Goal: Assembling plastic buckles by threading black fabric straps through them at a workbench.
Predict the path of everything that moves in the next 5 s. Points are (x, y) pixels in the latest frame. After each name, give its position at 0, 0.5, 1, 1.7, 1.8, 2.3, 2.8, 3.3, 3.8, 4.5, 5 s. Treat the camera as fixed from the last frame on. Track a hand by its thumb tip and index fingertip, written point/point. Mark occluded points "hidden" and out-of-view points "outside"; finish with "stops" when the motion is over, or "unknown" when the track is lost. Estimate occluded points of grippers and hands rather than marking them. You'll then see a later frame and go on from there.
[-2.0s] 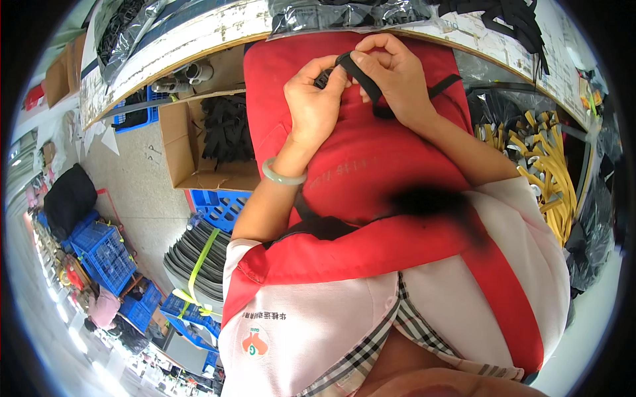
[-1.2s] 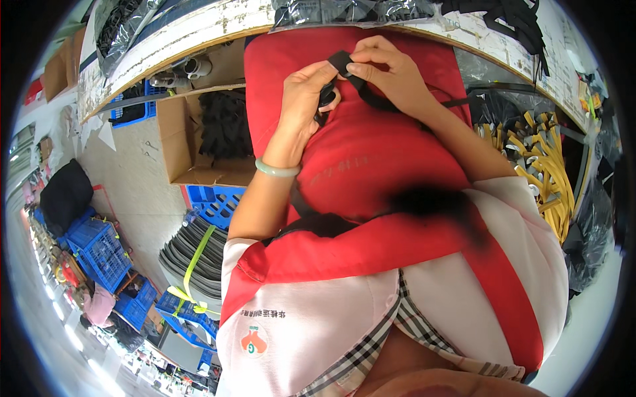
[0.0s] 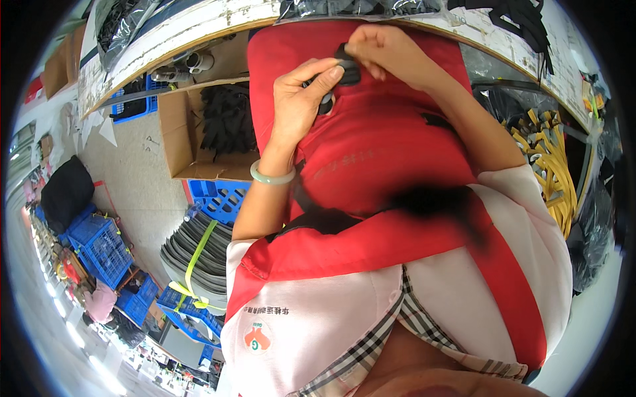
black fabric strap: hidden hidden hidden hidden hidden (521, 20) (545, 17) (415, 93) (403, 104) (364, 63) (361, 62)
handful of black plastic buckles: (325, 101) (184, 178) (285, 86) (326, 78) (318, 87) (321, 92) (328, 89) (325, 64) (330, 72) (334, 77) (326, 69)
black plastic buckle: hidden hidden hidden (350, 74) (325, 54) (328, 59) (342, 61) (353, 41) (349, 46) (347, 44) (355, 48)
left hand: (338, 71)/(341, 64) (167, 155)/(164, 145) (267, 46)/(280, 40) (344, 80)/(351, 66) (322, 59)/(331, 60) (317, 58)/(334, 61) (334, 60)/(344, 68) (352, 53)/(358, 46) (351, 61)/(349, 54) (342, 46)/(349, 42) (352, 56)/(353, 45)
right hand: (349, 51)/(354, 60) (325, 61)/(322, 65) (300, 99)/(310, 106) (351, 59)/(345, 73) (385, 48)/(379, 59) (511, 14)/(518, 15) unknown

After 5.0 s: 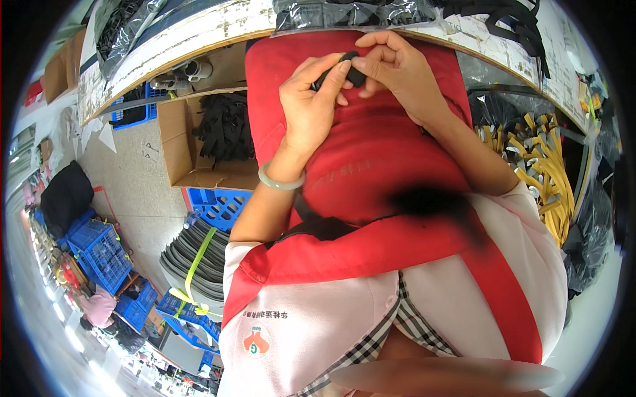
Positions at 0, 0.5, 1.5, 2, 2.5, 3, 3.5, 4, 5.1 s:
black fabric strap: (355, 73) (283, 119) hidden hidden hidden hidden hidden hidden hidden
black fabric strap: hidden hidden hidden hidden hidden (515, 47) (513, 57) (533, 34) (388, 108)
handful of black plastic buckles: (320, 81) (317, 84) (310, 89) (313, 98) (329, 106) (326, 106) (324, 103) (327, 110) (321, 88)
black plastic buckle: (349, 60) (239, 144) hidden hidden hidden hidden hidden hidden hidden
black plastic buckle: hidden hidden (315, 58) (319, 70) (342, 75) (338, 74) (334, 71) (340, 78) (342, 58)
left hand: (346, 68)/(347, 57) (229, 142)/(234, 129) (310, 56)/(318, 57) (316, 70)/(323, 66) (335, 75)/(341, 84) (332, 75)/(339, 82) (328, 73)/(335, 79) (336, 79)/(341, 85) (345, 73)/(344, 62)
right hand: (360, 65)/(357, 54) (338, 53)/(334, 62) (348, 55)/(343, 54) (525, 42)/(527, 39) (477, 25)/(478, 19) (482, 10)/(482, 2) (518, 56)/(525, 51) (546, 28)/(541, 31) (363, 53)/(354, 65)

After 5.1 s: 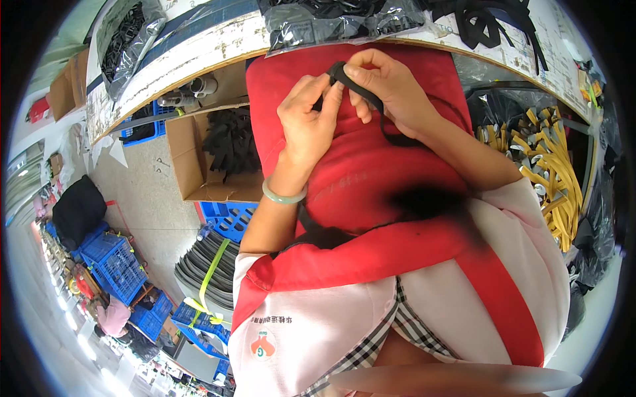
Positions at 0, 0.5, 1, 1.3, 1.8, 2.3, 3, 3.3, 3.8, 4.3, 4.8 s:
black fabric strap: (384, 119) (381, 114) (365, 100) (346, 87) (349, 95) (339, 96) hidden hidden hidden hidden hidden
handful of black plastic buckles: (318, 103) (323, 117) (324, 112) (322, 110) (314, 102) (307, 118) (228, 157) (284, 115) (310, 129) (310, 135) (299, 113)
black plastic buckle: (336, 72) (340, 76) (340, 83) (332, 74) (339, 81) (330, 100) hidden hidden hidden hidden hidden
black plastic buckle: hidden hidden hidden hidden hidden hidden hidden (292, 101) (320, 102) (324, 112) (319, 88)
left hand: (340, 87)/(338, 76) (324, 78)/(339, 78) (328, 79)/(334, 74) (328, 79)/(332, 72) (332, 84)/(334, 79) (321, 101)/(326, 93) (212, 141)/(213, 132) (293, 101)/(294, 99) (305, 93)/(319, 89) (314, 104)/(325, 112) (320, 96)/(322, 85)
right hand: (354, 67)/(348, 78) (353, 71)/(342, 72) (351, 73)/(344, 73) (357, 87)/(360, 91) (358, 100)/(365, 103) (343, 91)/(344, 101) outside unknown

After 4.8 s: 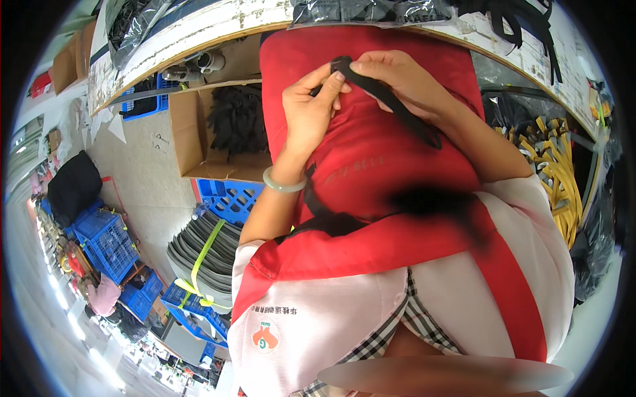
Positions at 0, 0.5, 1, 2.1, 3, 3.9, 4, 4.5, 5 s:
black fabric strap: (396, 105) (384, 86) (356, 56) (199, 152) hidden hidden hidden hidden hidden
black fabric strap: hidden hidden hidden hidden hidden (420, 87) (412, 91) (389, 88) (359, 67)
handful of black plastic buckles: (317, 90) (316, 83) (316, 76) (178, 185) (334, 83) (338, 88) (336, 91) (329, 91) (333, 102)
black plastic buckle: (340, 66) (341, 68) (341, 48) (186, 141) hidden hidden hidden hidden hidden
left hand: (341, 75)/(343, 64) (340, 76)/(339, 65) (331, 52)/(340, 53) (162, 166)/(166, 159) (338, 61)/(346, 60) (339, 50)/(360, 53) (336, 54)/(355, 54) (329, 60)/(338, 53) (333, 72)/(347, 68)
right hand: (355, 66)/(355, 81) (357, 54)/(347, 63) (366, 55)/(360, 50) (467, 32)/(466, 29) unknown

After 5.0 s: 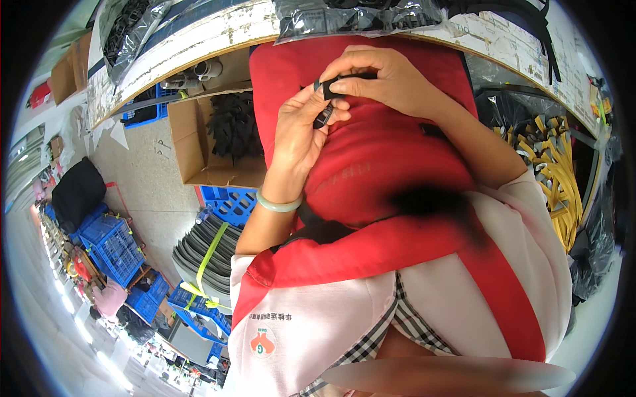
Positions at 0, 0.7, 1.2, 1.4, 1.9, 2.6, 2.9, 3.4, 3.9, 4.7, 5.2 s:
black fabric strap: (346, 81) (343, 87) (311, 80) (270, 131) hidden hidden hidden hidden hidden hidden hidden
black fabric strap: hidden hidden hidden hidden outside (343, 106) (352, 108) (353, 109) (355, 112) (347, 108) (331, 100)
black plastic buckle: (322, 87) (335, 73) (319, 121) (235, 160) hidden hidden hidden hidden hidden hidden hidden
black plastic buckle: hidden hidden hidden hidden (260, 115) (299, 81) (306, 82) (306, 82) (317, 86) (316, 89) (315, 81)
left hand: (321, 88)/(335, 82) (325, 78)/(328, 68) (303, 124)/(308, 117) (225, 160)/(228, 151) (268, 116)/(265, 100) (306, 90)/(313, 79) (311, 95)/(311, 79) (315, 94)/(315, 79) (320, 97)/(321, 87) (310, 94)/(316, 85) (310, 90)/(309, 80)
right hand: (340, 88)/(332, 84) (351, 83)/(350, 76) (333, 78)/(335, 88) (373, 12)/(373, 17) outside (324, 87)/(323, 89) (318, 79)/(316, 87) (319, 77)/(316, 85) (321, 70)/(318, 65) (329, 80)/(319, 82) (332, 95)/(348, 104)

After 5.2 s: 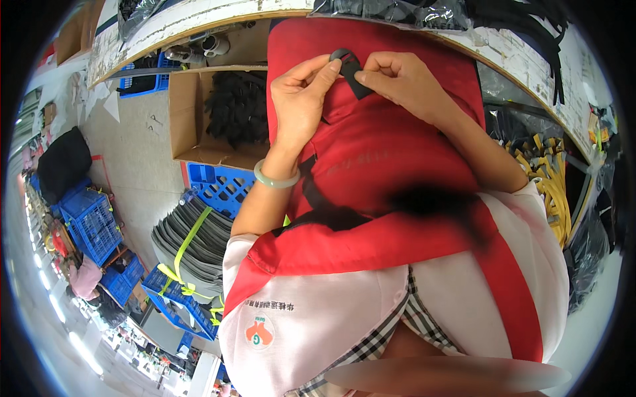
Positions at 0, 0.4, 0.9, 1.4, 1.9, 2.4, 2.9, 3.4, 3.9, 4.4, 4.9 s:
black fabric strap: (356, 79) (346, 90) hidden hidden hidden hidden hidden hidden hidden hidden hidden
black fabric strap: hidden hidden hidden hidden hidden hidden hidden (493, 32) (443, 87) (421, 80) (415, 81)
handful of black plastic buckles: hidden hidden hidden outside outside (385, 3) (376, 80) (369, 82) (379, 66) (364, 55) (368, 64)
black plastic buckle: (342, 60) (342, 74) hidden hidden hidden hidden hidden hidden hidden hidden hidden
black plastic buckle: hidden hidden hidden hidden hidden (401, 1) (404, 61) (388, 61) (400, 45) (391, 40) (386, 45)
left hand: (335, 67)/(336, 57) (332, 84)/(334, 74) (331, 35)/(321, 7) outside outside outside (386, 49)/(391, 62) (377, 56)/(383, 69) (397, 54)/(398, 49) (388, 52)/(388, 42) (383, 58)/(384, 49)
right hand: (359, 75)/(373, 86) (355, 60)/(358, 75) (348, 91)/(350, 95) (363, 85)/(364, 87) (365, 76)/(364, 79) outside/(402, 5) (417, 50)/(412, 59) (497, 34)/(497, 30) (421, 49)/(416, 60) (410, 38)/(403, 44) (403, 38)/(396, 32)

